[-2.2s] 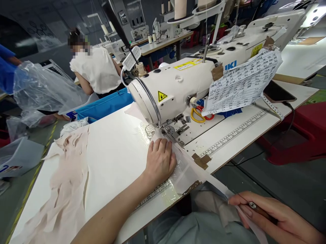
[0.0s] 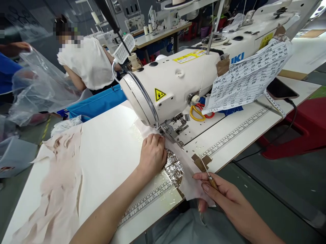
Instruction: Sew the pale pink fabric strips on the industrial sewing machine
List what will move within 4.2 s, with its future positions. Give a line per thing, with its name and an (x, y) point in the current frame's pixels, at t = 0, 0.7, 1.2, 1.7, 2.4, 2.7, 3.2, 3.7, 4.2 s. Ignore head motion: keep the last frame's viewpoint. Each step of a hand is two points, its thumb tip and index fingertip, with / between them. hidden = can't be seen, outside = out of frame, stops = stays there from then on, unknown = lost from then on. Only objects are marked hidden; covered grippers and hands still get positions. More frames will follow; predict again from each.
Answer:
pale pink fabric piece: (187, 169) (184, 170) (186, 163) (196, 180) (184, 164) (177, 161) stops
wooden-handled awl: (210, 179) (215, 186) (232, 191) (236, 208) (190, 150) (175, 141) (171, 141) stops
left hand: (162, 146)/(165, 138) (170, 153)/(170, 143) (170, 153)/(170, 143) (162, 145)/(166, 140) (161, 137)/(161, 139) (162, 138)/(162, 139) (161, 137)/(161, 137) stops
right hand: (202, 180)/(191, 178) (207, 187)/(199, 190) (221, 193)/(211, 189) (224, 210)/(204, 200) (195, 155)/(187, 153) (182, 148)/(175, 145) (179, 148)/(173, 144) stops

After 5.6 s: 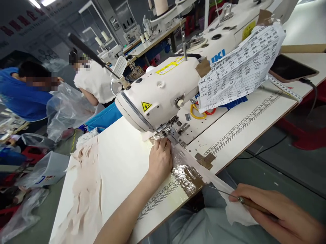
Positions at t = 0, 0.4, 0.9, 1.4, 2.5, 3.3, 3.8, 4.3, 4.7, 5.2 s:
pale pink fabric piece: (196, 168) (196, 168) (203, 182) (191, 172) (184, 171) (179, 168) (169, 169) (170, 159) stops
wooden-handled awl: (241, 200) (239, 194) (213, 180) (200, 160) (188, 155) (180, 153) (168, 180) (177, 144) stops
left hand: (167, 150)/(171, 143) (167, 152)/(170, 142) (163, 151)/(169, 142) (163, 148)/(170, 141) (162, 148)/(169, 143) (164, 148)/(166, 140) (166, 140)/(166, 143) (161, 140)/(164, 141) stops
right hand: (244, 207)/(231, 201) (238, 199)/(228, 196) (212, 188)/(205, 188) (201, 166)/(202, 175) (189, 158)/(185, 160) (185, 157)/(177, 156) (175, 181)/(164, 179) (182, 150)/(179, 146) stops

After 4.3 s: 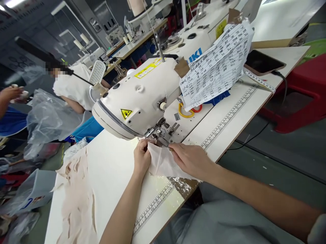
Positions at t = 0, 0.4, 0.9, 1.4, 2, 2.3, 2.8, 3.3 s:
pale pink fabric piece: (163, 163) (163, 162) (162, 162) (163, 161) (164, 162) (162, 162) (162, 162) (170, 172)
wooden-handled awl: (168, 146) (167, 147) (167, 146) (166, 145) (166, 144) (166, 145) (166, 145) (181, 162)
right hand: (174, 151)/(170, 148) (172, 151)/(169, 147) (173, 151)/(169, 148) (173, 150)/(169, 147) (174, 152)/(170, 151) (174, 151)/(169, 149) (174, 151)/(169, 149) (188, 166)/(182, 164)

